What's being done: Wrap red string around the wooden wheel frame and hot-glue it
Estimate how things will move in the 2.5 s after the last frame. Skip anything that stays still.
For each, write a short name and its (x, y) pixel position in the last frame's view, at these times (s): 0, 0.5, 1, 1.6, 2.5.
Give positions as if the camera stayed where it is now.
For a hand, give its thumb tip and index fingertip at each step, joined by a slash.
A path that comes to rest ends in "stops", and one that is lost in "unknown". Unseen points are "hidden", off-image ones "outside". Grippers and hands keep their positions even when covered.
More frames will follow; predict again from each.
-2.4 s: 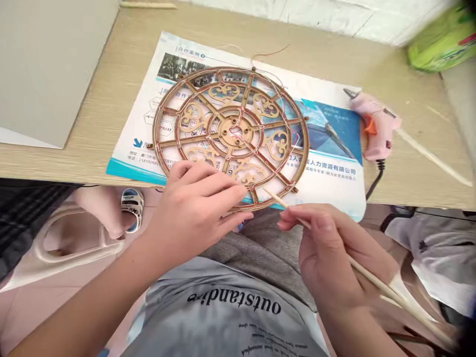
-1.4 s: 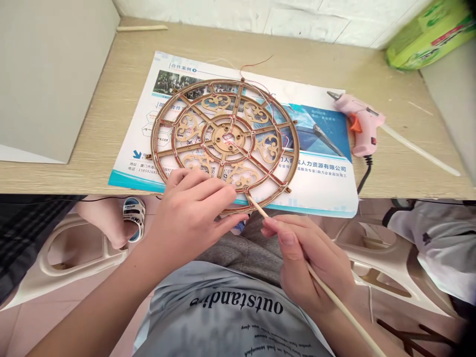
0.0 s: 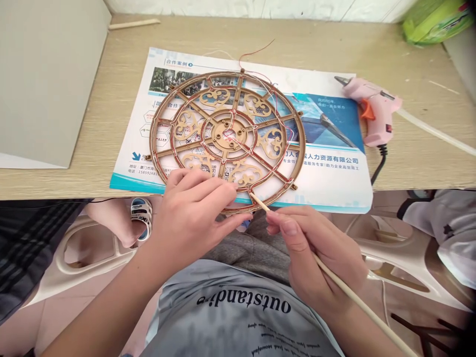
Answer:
long wooden stick: (331, 275) (329, 277) (316, 274) (447, 245) (316, 134)
pink hot glue gun: (374, 107) (374, 107) (374, 107) (374, 107) (391, 119)
left hand: (245, 208)/(226, 209) (244, 210)/(224, 210) (244, 210)/(223, 211) (243, 212)/(229, 206) (193, 202)/(205, 215)
right hand: (279, 224)/(266, 225) (301, 237)/(281, 232) (269, 219)/(259, 221) (394, 189)/(375, 179) (374, 142)/(399, 149)

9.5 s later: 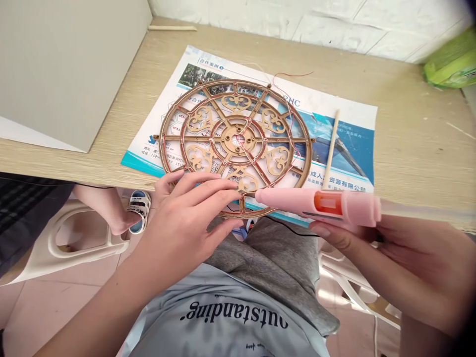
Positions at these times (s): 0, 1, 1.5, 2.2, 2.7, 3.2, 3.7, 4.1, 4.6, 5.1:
long wooden stick: (331, 151) (331, 151) (331, 151) (331, 151) (338, 150) (458, 176) (367, 145) (315, 123) (314, 129) (331, 120)
pink hot glue gun: (327, 207) (341, 217) (373, 168) (399, 129) (399, 133) stops
left hand: (236, 216)/(239, 199) (236, 213)/(238, 200) (236, 214)/(238, 202) (233, 211)/(232, 206) (231, 211)/(231, 205) (231, 213)/(230, 207) (231, 214)/(227, 209) (232, 214)/(227, 208) (232, 215)/(221, 215) (232, 216)/(219, 218)
right hand: (313, 229)/(326, 227) (346, 230)/(316, 210) unknown

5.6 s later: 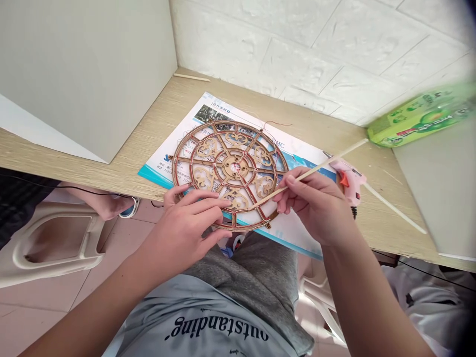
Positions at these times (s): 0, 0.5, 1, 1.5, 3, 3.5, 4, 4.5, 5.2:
long wooden stick: (309, 173) (293, 168) (328, 181) (333, 188) (361, 212) (328, 214) (344, 223) (340, 261) (324, 204)
left hand: (228, 227)/(218, 229) (228, 228)/(218, 228) (228, 227)/(217, 229) (228, 227)/(218, 229) (229, 229)/(224, 223) (229, 229)/(225, 223) (230, 230)/(224, 224) (228, 228)/(221, 226) (229, 229)/(224, 222)
right hand: (284, 176)/(283, 186) (275, 176)/(278, 182) (300, 180)/(302, 188) (299, 187)/(296, 195) (300, 200)/(288, 207) (262, 211)/(254, 221) (268, 212)/(256, 219) (251, 226)/(248, 238) (259, 204)/(253, 217)

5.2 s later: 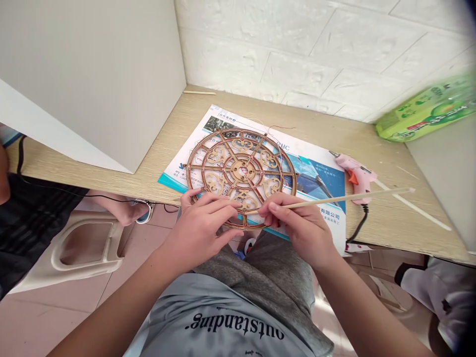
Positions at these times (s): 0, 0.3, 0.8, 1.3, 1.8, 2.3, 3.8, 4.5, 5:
long wooden stick: (329, 200) (330, 208) (428, 239) (343, 209) (306, 193) stops
pink hot glue gun: (357, 176) (357, 176) (357, 176) (357, 176) (363, 176) (352, 206) (301, 216) stops
left hand: (241, 228)/(235, 221) (241, 228)/(235, 222) (240, 228)/(235, 223) (234, 243)/(241, 253) (231, 237)/(230, 236) (232, 224)/(237, 225) (233, 226)/(240, 227) stops
right hand: (267, 202)/(262, 215) (262, 208)/(257, 220) (364, 198)/(356, 191) (334, 191)/(321, 180) (354, 189)/(371, 196) (346, 225)/(350, 214) (300, 236)/(309, 219) stops

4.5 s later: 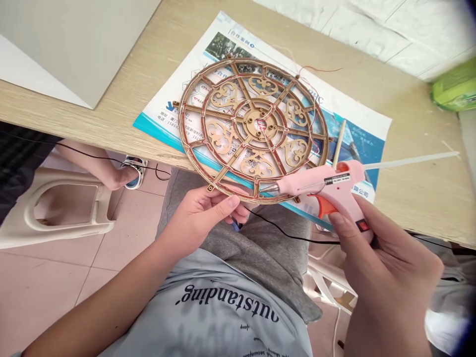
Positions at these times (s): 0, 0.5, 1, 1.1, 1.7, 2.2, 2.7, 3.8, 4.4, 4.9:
round wooden wheel frame with red string: (257, 126) (257, 126) (257, 125) (258, 126) (270, 126) (262, 138) (241, 133) (239, 118) (248, 115) (247, 115)
pink hot glue gun: (330, 190) (327, 189) (329, 187) (340, 183) (409, 160) (407, 161) (475, 154) (475, 154) (475, 154) (440, 159)
left hand: (241, 196)/(248, 198) (242, 196)/(248, 201) (242, 195)/(248, 197) (242, 194)/(247, 198) (278, 201)/(254, 203) (222, 213)/(210, 210) (199, 190)/(201, 194) (191, 173)/(188, 198) (241, 190)/(245, 179) (230, 178)/(238, 169)
right hand: (331, 214)/(342, 190) (325, 214)/(343, 190) (327, 212)/(344, 189) (338, 209)/(357, 187) (400, 174)/(402, 171) (390, 168)/(410, 174) (391, 184)/(416, 171) (353, 136)/(337, 140) (356, 164)/(340, 160) (387, 170)/(398, 188)

